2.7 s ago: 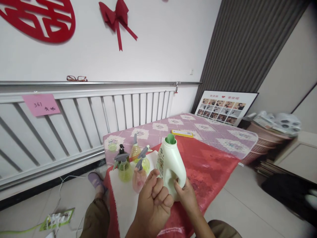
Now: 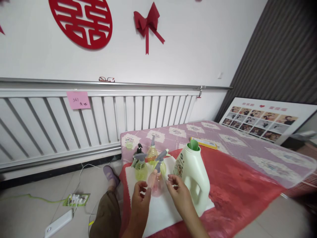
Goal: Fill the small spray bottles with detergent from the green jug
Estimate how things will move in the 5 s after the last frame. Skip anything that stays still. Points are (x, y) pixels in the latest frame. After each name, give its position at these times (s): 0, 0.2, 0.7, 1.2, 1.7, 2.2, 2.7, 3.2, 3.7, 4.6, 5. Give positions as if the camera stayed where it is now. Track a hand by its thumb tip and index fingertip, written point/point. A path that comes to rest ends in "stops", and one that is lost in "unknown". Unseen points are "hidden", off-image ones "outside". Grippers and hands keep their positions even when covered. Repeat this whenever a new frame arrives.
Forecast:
pink spray bottle body: (156, 184) (154, 184) (154, 187) (154, 194) (153, 199) (152, 198) (152, 198) (153, 198) (155, 197) (149, 194) (149, 194)
grey and peach spray head: (158, 166) (158, 167) (161, 175) (164, 180) (163, 182) (161, 179) (159, 175) (158, 177) (194, 164) (165, 191) (164, 193)
left hand: (152, 188)/(148, 186) (156, 192)/(149, 178) (159, 195)/(149, 177) (156, 206)/(148, 181) (156, 209)/(148, 184) (156, 208)/(148, 184) (156, 206)/(147, 184) (156, 210)/(148, 184) (155, 210)/(147, 183) (153, 204)/(143, 182) (153, 203)/(142, 182)
right hand: (167, 179)/(168, 177) (157, 173)/(160, 168) (158, 178)/(157, 175) (156, 186)/(158, 177) (155, 183)/(155, 178) (155, 184)/(155, 180) (155, 184)/(155, 180) (157, 184)/(155, 179) (187, 171)/(183, 167) (170, 197)/(167, 195) (169, 202)/(167, 194)

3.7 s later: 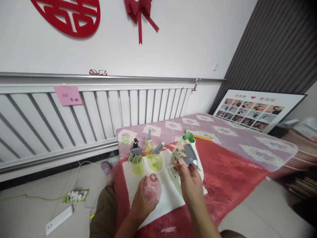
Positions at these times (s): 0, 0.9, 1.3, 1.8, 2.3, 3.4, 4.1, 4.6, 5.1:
pale green detergent jug: (186, 165) (186, 165) (186, 165) (186, 165) (186, 166) hidden (207, 196) (205, 197) (204, 194)
grey and peach spray head: (189, 155) (162, 183) (161, 184) (162, 187) stops
left hand: (153, 201)/(145, 176) (150, 195)/(140, 175) stops
right hand: (182, 162)/(179, 159) (166, 188)/(164, 186) (166, 192)/(164, 185) (179, 194)/(179, 191) (192, 178)/(196, 176) unknown

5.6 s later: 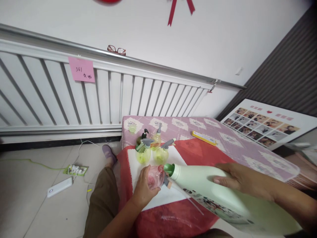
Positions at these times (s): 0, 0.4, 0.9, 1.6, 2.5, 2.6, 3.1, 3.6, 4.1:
pale green detergent jug: (223, 197) (221, 195) (221, 193) (220, 191) (220, 189) (220, 189) (220, 189) (221, 188) (214, 185)
right hand: (212, 167)/(217, 168) (209, 176)/(213, 180) (208, 175)/(210, 178) (207, 173)/(214, 178) (207, 175)/(212, 177) (207, 174)/(212, 177) (207, 174)/(213, 177) (207, 174)/(212, 176) (209, 178)/(212, 177)

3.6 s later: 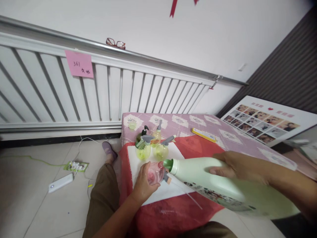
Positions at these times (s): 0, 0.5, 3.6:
pale green detergent jug: (221, 184) (214, 180) (206, 152)
right hand: (208, 170)/(213, 172) (210, 174)/(212, 173) (200, 185)/(200, 185)

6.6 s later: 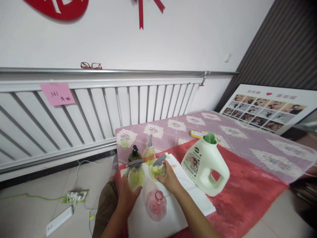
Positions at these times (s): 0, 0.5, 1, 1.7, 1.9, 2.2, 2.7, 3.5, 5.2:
pink spray bottle body: (156, 205) (156, 205) (156, 205) (156, 205) (156, 205) (156, 206) (159, 173) stops
yellow-green spray bottle: (136, 175) (137, 175) (140, 175) (146, 171) stops
yellow spray bottle: (158, 169) (162, 162) (165, 152) stops
white cloth: (168, 202) (168, 202) (168, 202) (168, 202) (168, 202) (168, 202) (166, 207) (174, 210) (177, 213)
left hand: (138, 185)/(128, 171) (140, 183)/(130, 170) (143, 183)/(135, 170) (147, 180)/(139, 165) (146, 182)/(136, 166) (137, 188)/(134, 176) (146, 219)/(148, 206) outside outside
right hand: (156, 176)/(161, 159) (159, 166)/(164, 154) (161, 157)/(165, 149) (174, 194)/(170, 188) (166, 216)/(166, 186) (154, 219)/(158, 189) (157, 178)/(163, 161) (203, 219)/(192, 208) outside

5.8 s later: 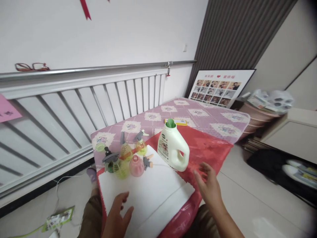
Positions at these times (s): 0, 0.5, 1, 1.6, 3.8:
pink spray bottle body: (137, 166) (136, 163) (140, 165) (140, 188) (137, 190)
left hand: (129, 207)/(128, 195) (138, 166)/(131, 153) (139, 161)/(138, 154) (138, 181)/(138, 172) (138, 201)/(126, 181)
right hand: (193, 170)/(199, 163) (180, 154)/(182, 153) (180, 153)/(183, 155) (179, 153)/(183, 156) unknown

